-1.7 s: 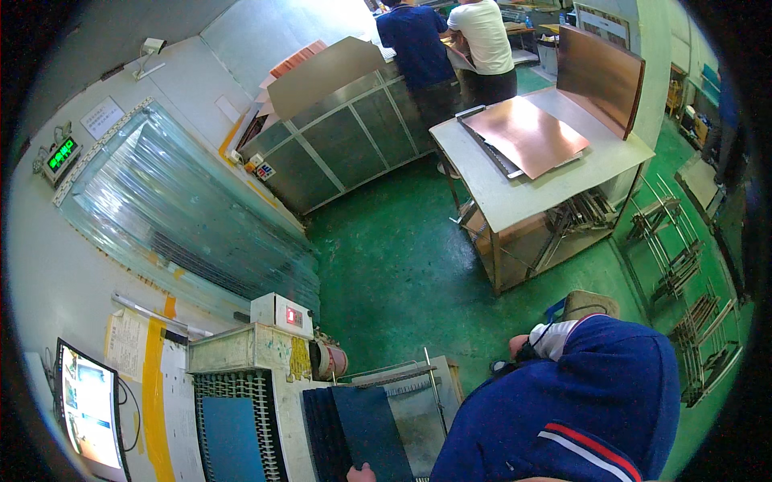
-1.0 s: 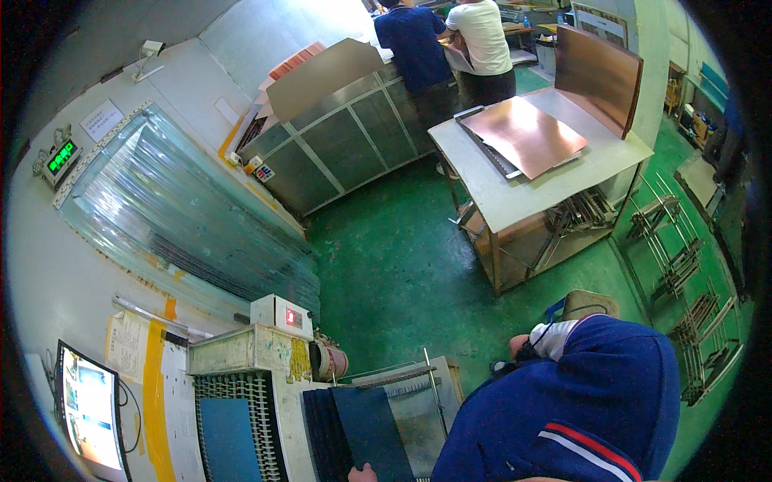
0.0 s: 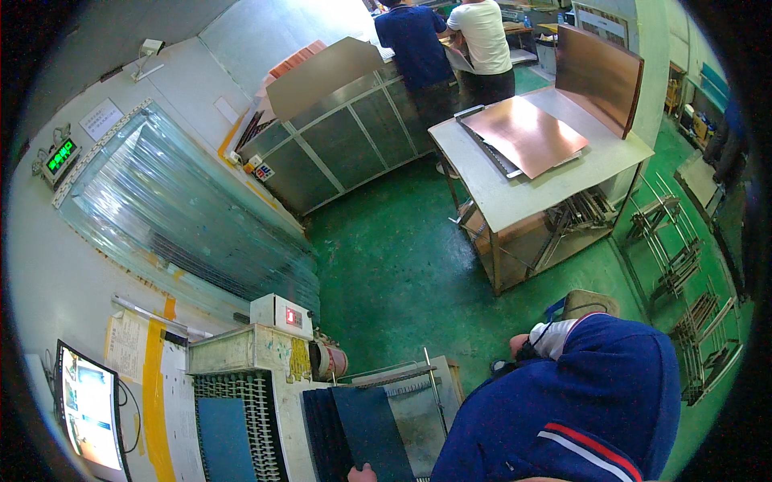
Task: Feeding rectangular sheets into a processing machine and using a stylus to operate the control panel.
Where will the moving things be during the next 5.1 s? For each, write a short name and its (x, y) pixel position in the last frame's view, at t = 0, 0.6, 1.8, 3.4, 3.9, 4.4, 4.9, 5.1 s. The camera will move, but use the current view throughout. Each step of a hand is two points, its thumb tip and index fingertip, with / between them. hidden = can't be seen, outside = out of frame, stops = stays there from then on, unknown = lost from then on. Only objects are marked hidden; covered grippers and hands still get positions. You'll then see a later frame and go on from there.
blue rectangular sheet: (370, 434) (369, 434) (370, 434) (368, 435) (369, 433) (354, 438) (257, 470) outside
left hand: (367, 465)/(359, 468) (368, 464)/(358, 468) (367, 464)/(360, 467) (368, 465)/(359, 469) (367, 463)/(359, 468) (345, 470)/(335, 476) outside outside
right hand: (516, 358)/(517, 355) (515, 358)/(518, 355) (515, 360)/(517, 357) (517, 357)/(518, 355) (515, 361)/(518, 355) (513, 361)/(517, 358) (499, 364)/(502, 358) (499, 362)/(502, 359)

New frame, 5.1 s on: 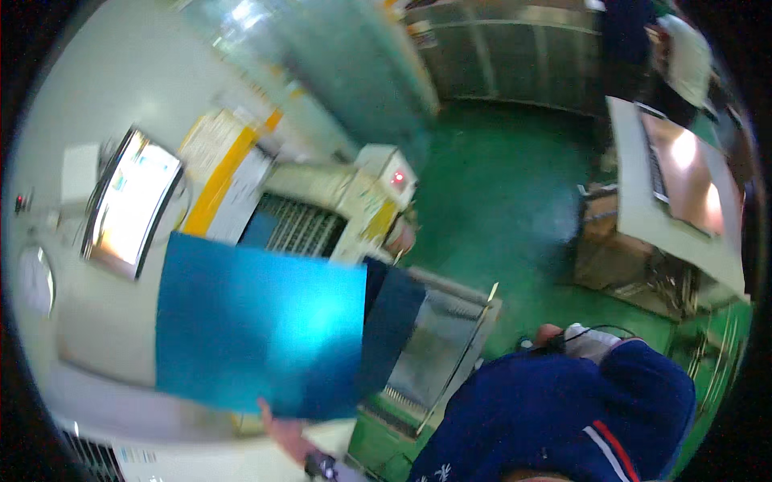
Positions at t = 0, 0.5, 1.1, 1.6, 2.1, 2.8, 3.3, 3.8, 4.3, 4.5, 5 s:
blue rectangular sheet: (262, 328) (217, 369) (234, 336) (227, 332) (228, 325) (282, 289) stops
left hand: (260, 403)/(268, 391) (302, 363)/(301, 354) (315, 317)/(323, 310) (306, 315)/(313, 307) (306, 313)/(316, 307) (341, 334)/(342, 333) (360, 357)/(352, 352) (370, 351)/(358, 350) (374, 353)/(364, 354) (374, 353)/(364, 354) (368, 352)/(357, 352)
right hand: (536, 343)/(540, 342) (542, 335)/(547, 335) (548, 329)/(552, 330) (548, 328)/(552, 329) (547, 331)/(551, 331) (546, 341)/(549, 337) (539, 344)/(541, 341) (551, 356)/(551, 351) (545, 347)/(549, 345) stops

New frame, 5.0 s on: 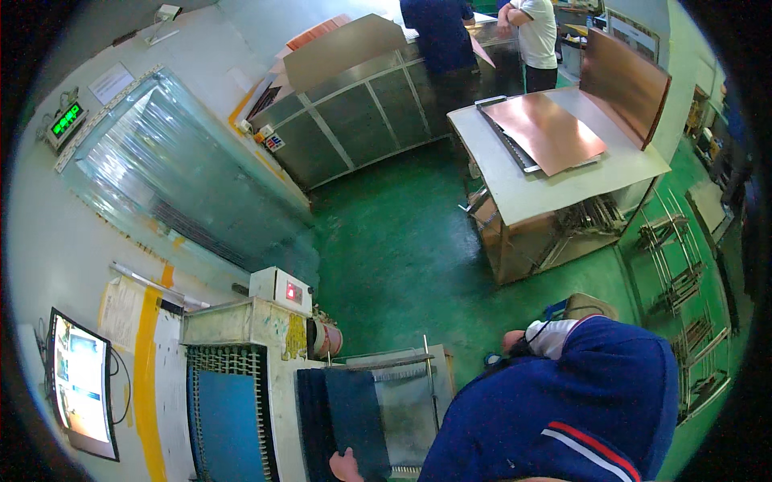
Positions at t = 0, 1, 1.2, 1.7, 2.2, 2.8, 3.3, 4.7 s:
blue rectangular sheet: (356, 422) (355, 424) (356, 422) (356, 423) (356, 422) (356, 419) (356, 420) (242, 455)
left hand: (349, 449)/(341, 453) (352, 449)/(343, 453) (351, 449)/(343, 452) (351, 448)/(344, 452) (352, 450)/(342, 453) (348, 447)/(345, 451) (349, 446)/(342, 449) outside

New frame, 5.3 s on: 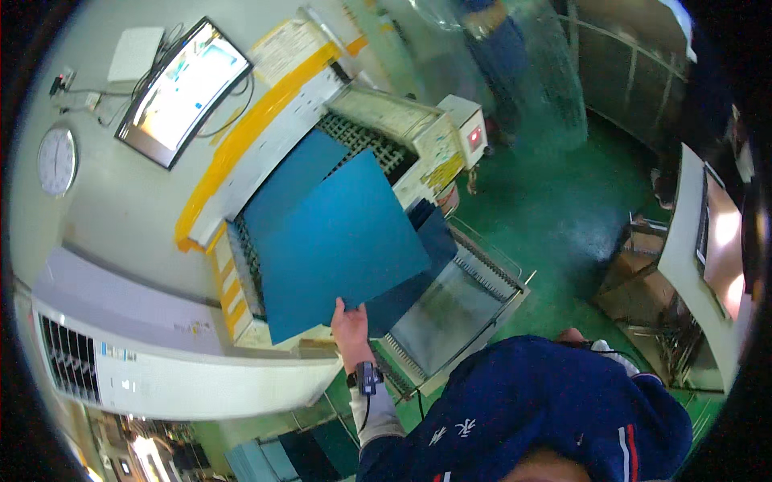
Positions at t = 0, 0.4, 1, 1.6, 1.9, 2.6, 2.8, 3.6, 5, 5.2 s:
blue rectangular sheet: (338, 247) (323, 255) (321, 247) (322, 240) (321, 238) (318, 234) (317, 232) (323, 214) stops
left hand: (337, 303)/(338, 295) (347, 288)/(351, 282) (352, 273)/(357, 268) (348, 268)/(354, 262) (347, 266)/(353, 260) (345, 260)/(351, 255) (344, 259)/(350, 255) (379, 275)/(375, 271) (383, 292)/(375, 290) (383, 295)/(374, 291)
right hand: (556, 344)/(561, 342) (558, 345)/(561, 344) (560, 348)/(563, 347) (558, 349)/(564, 346) (558, 349)/(564, 346) (558, 349)/(564, 348) (559, 348)/(564, 348) (558, 349)/(563, 348) (554, 361)/(560, 362) (553, 357)/(559, 359)

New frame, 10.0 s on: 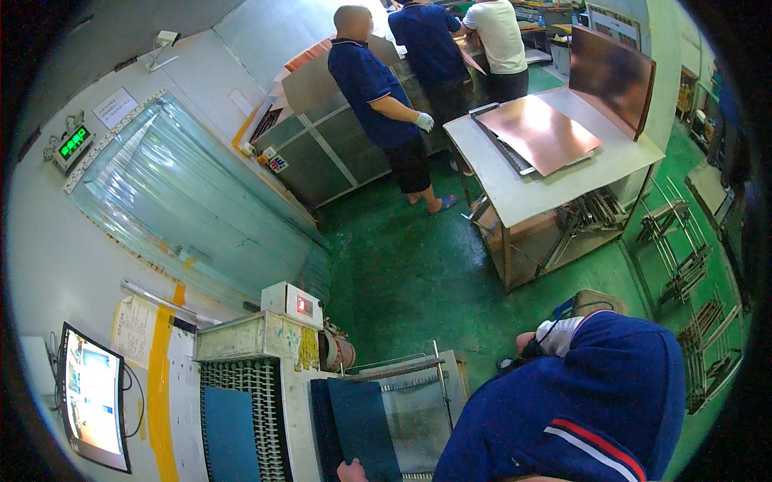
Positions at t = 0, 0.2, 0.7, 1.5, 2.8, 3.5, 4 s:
blue rectangular sheet: (362, 430) (363, 430) (363, 429) (363, 428) (330, 433) (291, 452) (293, 460)
left hand: (356, 460)/(348, 463) (357, 459)/(349, 462) (357, 457)/(349, 461) (357, 457)/(348, 462) (307, 477)/(296, 481) outside (325, 474)/(323, 470)
right hand: (525, 360)/(524, 353) (524, 360)/(523, 354) (521, 360)/(522, 355) (522, 359)/(522, 353) (514, 361)/(517, 358) (507, 357)/(510, 355) (515, 346)/(516, 341)

